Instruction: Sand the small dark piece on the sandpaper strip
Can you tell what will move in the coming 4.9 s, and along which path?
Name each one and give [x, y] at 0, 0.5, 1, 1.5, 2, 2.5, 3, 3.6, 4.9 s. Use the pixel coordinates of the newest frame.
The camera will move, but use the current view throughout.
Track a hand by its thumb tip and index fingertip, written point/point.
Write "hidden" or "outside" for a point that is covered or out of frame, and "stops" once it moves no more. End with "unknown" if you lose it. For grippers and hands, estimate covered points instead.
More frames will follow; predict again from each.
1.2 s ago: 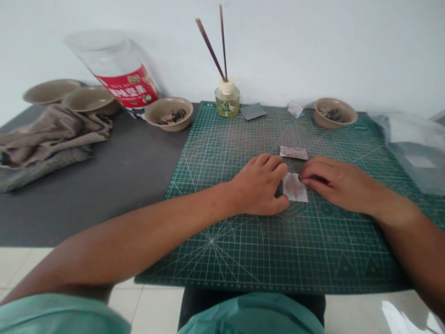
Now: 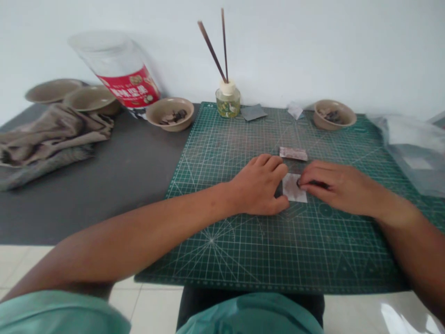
small dark flat piece: [299, 183] [296, 194] [289, 182] [298, 177] [298, 197] [291, 175] [299, 183] [290, 178] [298, 192]

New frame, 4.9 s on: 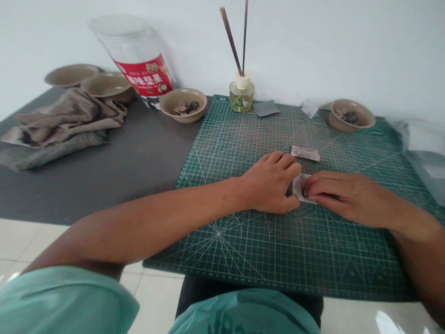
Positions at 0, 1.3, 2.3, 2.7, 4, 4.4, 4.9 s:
small dark flat piece: [305, 192] [300, 176] [297, 183] [296, 180] [366, 140] [354, 144] [323, 177]
white sandpaper strip with a brown smudge: [301, 188] [301, 188] [301, 188] [301, 188] [298, 184] [267, 137] [260, 137]
left hand: [295, 194]/[292, 177] [293, 193]/[291, 176] [295, 192]/[291, 176] [294, 193]/[291, 176] [293, 193]/[287, 179] [271, 144]/[274, 128] [325, 190]/[335, 166]
right hand: [310, 192]/[305, 198] [308, 185]/[305, 191] [307, 189]/[306, 194] [306, 187]/[305, 192] [374, 137]/[369, 143] [362, 141]/[357, 151] [337, 175]/[324, 175]

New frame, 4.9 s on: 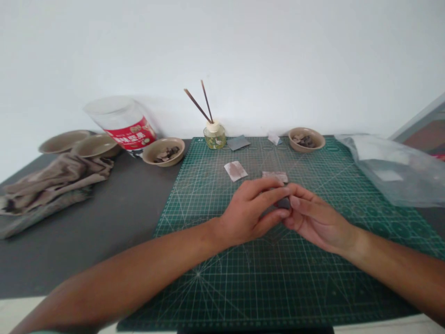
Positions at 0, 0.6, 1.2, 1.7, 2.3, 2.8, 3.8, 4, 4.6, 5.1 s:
small dark flat piece: [283, 202] [282, 208] [282, 213] [277, 208] [289, 177] [283, 180] [267, 185] [265, 185] [275, 207] [272, 207]
mottled brown-white sandpaper strip: [275, 176] [275, 176] [275, 176] [275, 176] [275, 178] [274, 179] [277, 207] [275, 208] [272, 208] [271, 208]
left hand: [286, 214]/[291, 192] [284, 212]/[290, 209] [279, 208]/[290, 206] [290, 218]/[283, 210] [272, 196]/[270, 182] [275, 199]/[272, 180] [274, 223]/[286, 213] [275, 225]/[280, 221] [276, 226]/[271, 198] [273, 220]/[265, 200]
right hand: [290, 201]/[285, 200] [283, 210]/[276, 206] [288, 215]/[280, 209] [287, 210]/[288, 210] [288, 184]/[284, 177] [282, 184]/[277, 180] [267, 186]/[261, 181] [266, 187]/[259, 184] [278, 211]/[272, 208] [276, 213]/[268, 211]

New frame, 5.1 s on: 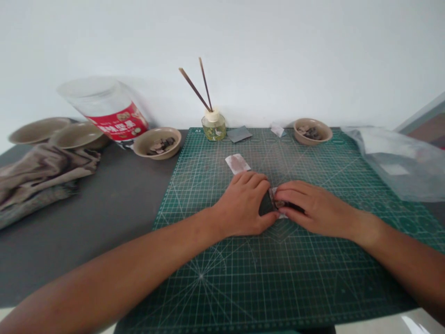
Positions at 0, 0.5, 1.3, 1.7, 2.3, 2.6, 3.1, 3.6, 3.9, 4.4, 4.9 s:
small dark flat piece: [277, 203] [277, 205] [277, 202] [276, 198] [286, 208] [280, 195] [285, 211] [278, 195] [280, 209] [280, 193] [286, 210]
right hand: [281, 209]/[274, 207] [284, 211]/[277, 214] [282, 203]/[282, 208] [283, 204]/[282, 209] [286, 210]/[289, 216] [285, 203]/[286, 207] [284, 210]/[286, 215] [285, 203]/[286, 207] [285, 209]/[285, 213] [284, 202]/[283, 206] [285, 211]/[287, 215]

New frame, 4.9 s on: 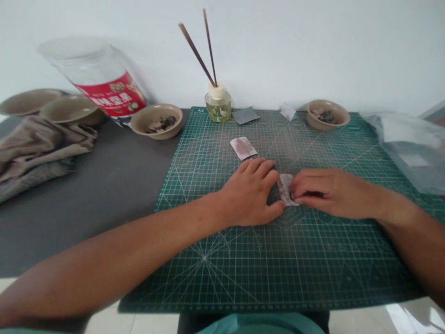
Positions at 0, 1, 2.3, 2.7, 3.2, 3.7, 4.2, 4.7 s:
small dark flat piece: [292, 196] [285, 178] [287, 194] [286, 190] [288, 182] [290, 199] [286, 178] [293, 192]
right hand: [291, 197]/[292, 202] [291, 186]/[289, 191] [291, 194]/[290, 197] [293, 192]/[292, 196] [292, 192]/[291, 195] [293, 198]/[292, 203] [294, 191]/[292, 194] [294, 195]/[294, 199]

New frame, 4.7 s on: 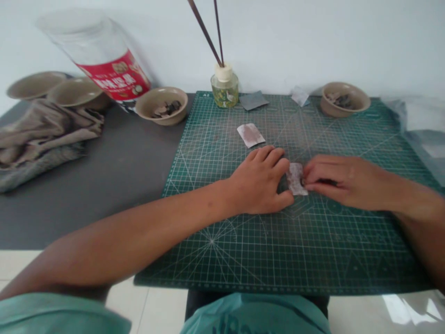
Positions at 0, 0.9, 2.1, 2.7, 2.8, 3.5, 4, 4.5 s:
small dark flat piece: [302, 182] [291, 176] [290, 166] [290, 177] [291, 164] [291, 166] [297, 168] [298, 174]
right hand: [303, 185]/[303, 189] [301, 181]/[296, 186] [299, 176]/[295, 181] [298, 177]/[296, 183] [299, 174]/[297, 179] [299, 175]/[298, 178] [300, 176]/[302, 180] [300, 178]/[298, 182]

